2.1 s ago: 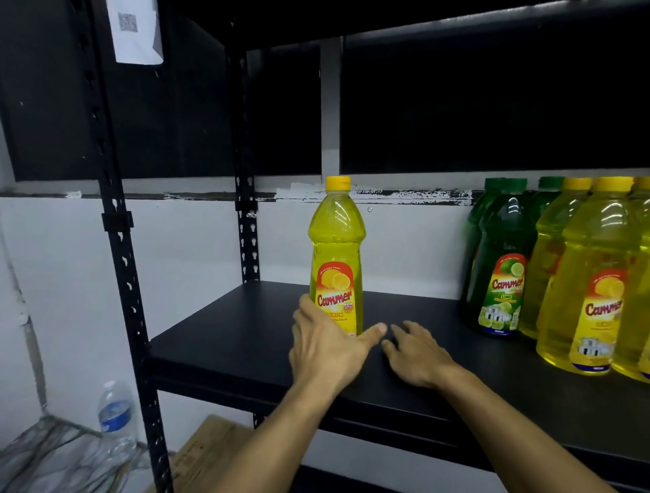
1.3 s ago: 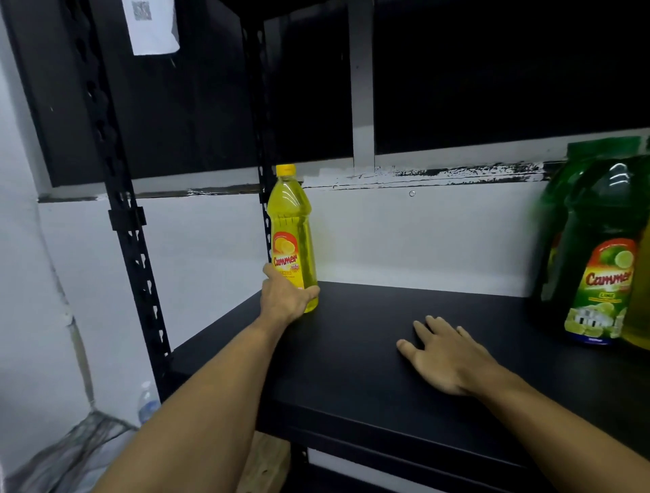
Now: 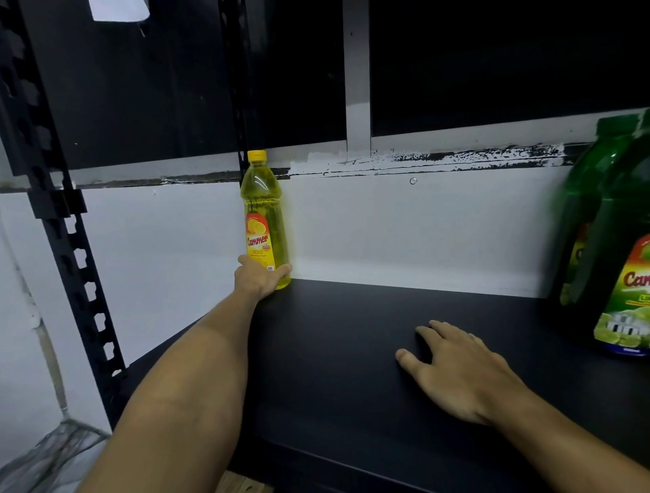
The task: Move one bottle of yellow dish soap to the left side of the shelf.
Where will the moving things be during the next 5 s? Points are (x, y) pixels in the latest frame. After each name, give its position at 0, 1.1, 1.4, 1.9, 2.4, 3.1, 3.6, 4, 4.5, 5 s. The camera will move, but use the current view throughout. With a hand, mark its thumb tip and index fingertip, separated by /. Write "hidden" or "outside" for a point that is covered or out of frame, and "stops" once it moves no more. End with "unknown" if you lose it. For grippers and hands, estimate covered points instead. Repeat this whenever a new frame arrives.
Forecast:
yellow dish soap bottle: outside outside outside outside outside (530, 277) (533, 277) (510, 269) (307, 260) (236, 236)
left hand: (290, 263)/(250, 259) (450, 375)/(416, 341) (454, 374)/(421, 341) (452, 370)/(420, 340) (453, 371)/(419, 343) (421, 358)/(418, 345) (606, 398)/(448, 304) (579, 399)/(465, 344) (348, 355)/(281, 319) (269, 302)/(223, 281)
right hand: (399, 343)/(416, 315) (562, 406)/(549, 376) outside outside (607, 336)/outside (476, 330)/(566, 278) (602, 392)/(597, 366) (568, 392)/(565, 365) (443, 362)/(448, 353) (371, 349)/(391, 325)

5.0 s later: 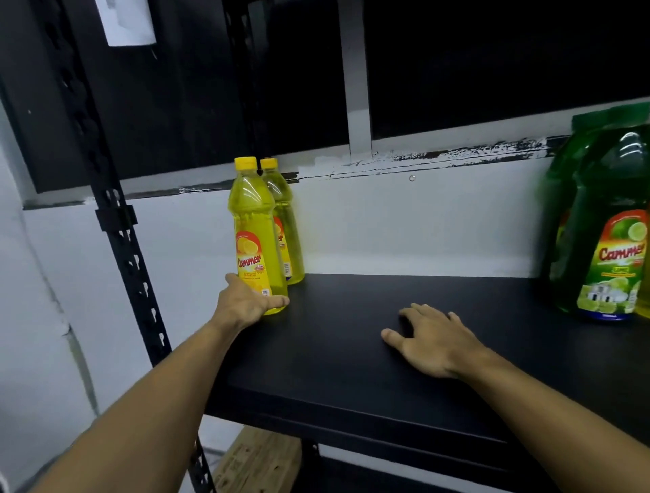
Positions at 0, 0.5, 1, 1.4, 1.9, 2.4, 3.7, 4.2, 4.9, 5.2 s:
yellow dish soap bottle: (645, 290) (645, 290) (645, 290) (645, 290) (645, 290) (645, 290) outside hidden outside (554, 267)
left hand: (290, 294)/(246, 278) (287, 284)/(248, 271) (287, 283)/(250, 269) (289, 283)/(248, 266) (310, 309)/(260, 273) (489, 354)/(448, 302) (516, 352)/(480, 319) (470, 351)/(438, 327) (365, 332)/(357, 321) (354, 331)/(355, 321)
right hand: (383, 328)/(399, 308) (380, 326)/(396, 313) (380, 325)/(395, 311) (381, 324)/(396, 310) (383, 326)/(396, 322) (535, 317)/(537, 303) outside (591, 312)/outside (458, 345)/(504, 233) (406, 343)/(456, 237)

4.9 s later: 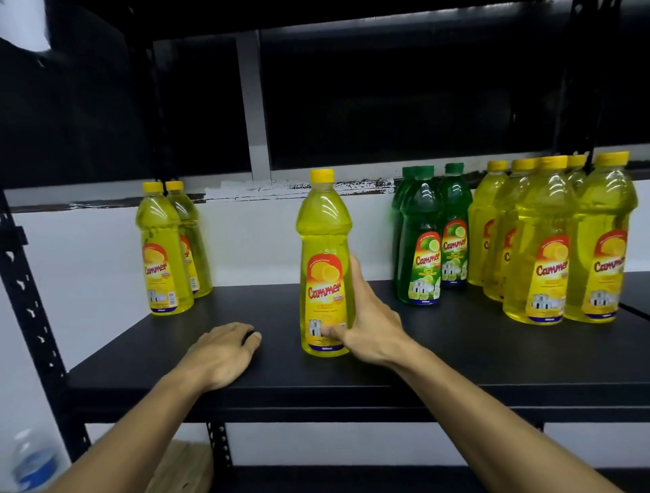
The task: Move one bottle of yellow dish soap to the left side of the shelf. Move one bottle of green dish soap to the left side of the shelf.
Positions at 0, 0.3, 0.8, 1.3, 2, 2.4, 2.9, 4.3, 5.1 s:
yellow dish soap bottle: (325, 264) (289, 267) (291, 265) (260, 266) (142, 264) (138, 259) stops
left hand: (259, 329)/(255, 322) (249, 329)/(253, 322) (321, 308)/(257, 287) (298, 332)/(240, 314) (183, 322)/(132, 309) (176, 313)/(131, 301) (173, 310)/(128, 298) (182, 320)/(106, 308) (353, 323)/(329, 302)
right hand: (316, 327)/(343, 248) (281, 330)/(314, 251) (345, 322)/(346, 304) (329, 330)/(337, 325) (275, 336)/(294, 320) (274, 336)/(292, 325) (274, 333)/(290, 323) (273, 334)/(292, 323) (407, 309)/(410, 301)

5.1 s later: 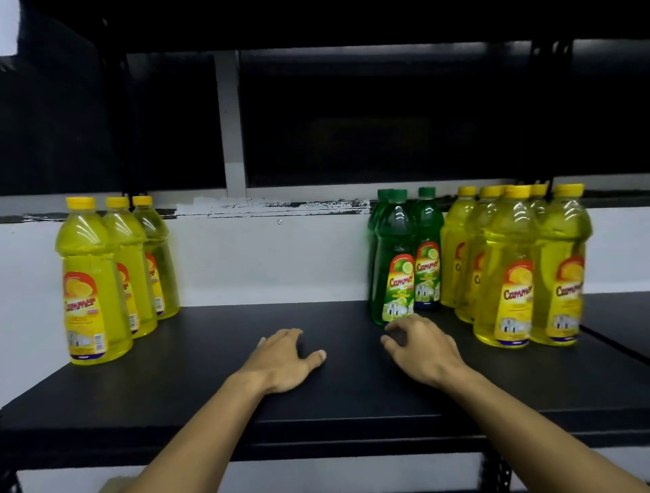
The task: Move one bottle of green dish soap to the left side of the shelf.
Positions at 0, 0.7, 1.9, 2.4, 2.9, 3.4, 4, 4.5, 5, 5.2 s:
green dish soap bottle: (394, 259) (396, 259) (314, 289) (277, 290) (278, 287) (211, 279) (189, 260) (194, 255) stops
left hand: (326, 348)/(303, 325) (325, 347)/(306, 331) (231, 363)/(217, 357) (221, 356)/(218, 353) (321, 351)/(245, 325) (246, 342)/(193, 320) (218, 308)/(174, 294) (220, 302)/(179, 290) stops
right hand: (381, 334)/(384, 325) (375, 299)/(415, 280) (282, 350)/(330, 329) (241, 362)/(296, 324) (336, 343)/(345, 325) (315, 344)/(327, 332) (306, 340)/(316, 327) stops

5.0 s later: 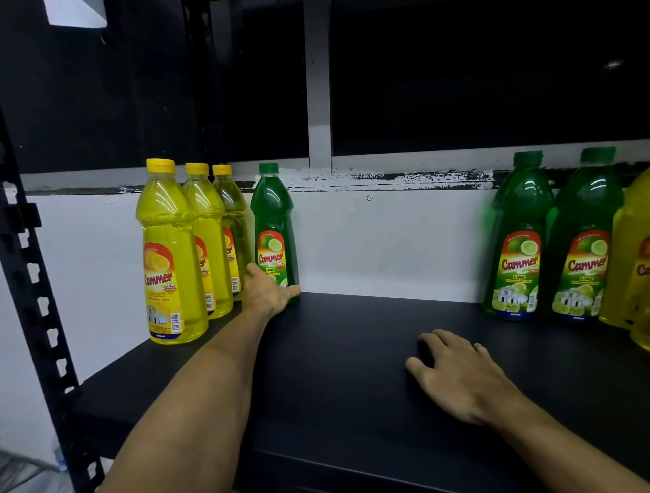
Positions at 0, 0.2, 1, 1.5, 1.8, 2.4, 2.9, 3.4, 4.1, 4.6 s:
green dish soap bottle: (519, 238) (519, 238) (519, 238) (519, 238) (519, 238) (516, 243) (490, 273) (406, 279) (399, 271) (313, 264)
left hand: (299, 285)/(257, 269) (298, 285)/(258, 268) (306, 295)/(258, 279) (383, 344)/(352, 315) (379, 343)/(358, 322) (379, 342)/(360, 328) (374, 358)/(352, 343) (334, 371)/(319, 349) (472, 368)/(341, 305) (359, 356)/(291, 316)
right hand: (408, 352)/(415, 332) (408, 351)/(415, 329) (409, 352)/(417, 332) (432, 324)/(441, 313) (501, 278)/(556, 253) (482, 281)/(550, 261) (451, 331)/(507, 294) (385, 371)/(421, 304) (450, 352)/(457, 335) (421, 354)/(434, 333)

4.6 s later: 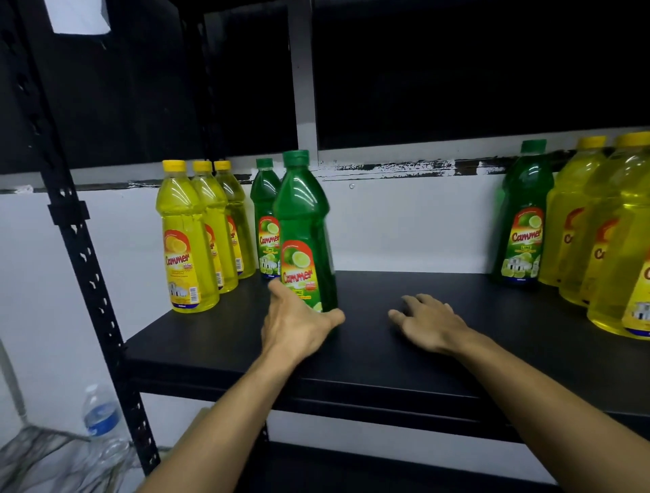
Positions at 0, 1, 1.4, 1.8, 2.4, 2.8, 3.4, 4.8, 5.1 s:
green dish soap bottle: (304, 242) (252, 227) stops
green dish soap bottle: (524, 215) (524, 215) (524, 215) (524, 215) (524, 215) (524, 215) (525, 214) (455, 244) (412, 248)
left hand: (342, 311)/(288, 284) (279, 276)/(237, 261) (280, 274)/(238, 260) (280, 274)/(237, 260) (298, 299)/(255, 278) (403, 313)/(377, 289) (409, 310)/(392, 294) (376, 327)/(361, 308) (330, 329)/(318, 314)
right hand: (391, 309)/(403, 295) (387, 311)/(402, 297) (387, 311)/(402, 297) (386, 310)/(402, 296) (387, 311)/(402, 303) (423, 322)/(427, 312) (506, 262)/(544, 240) (434, 307)/(459, 274) (398, 332)/(418, 275)

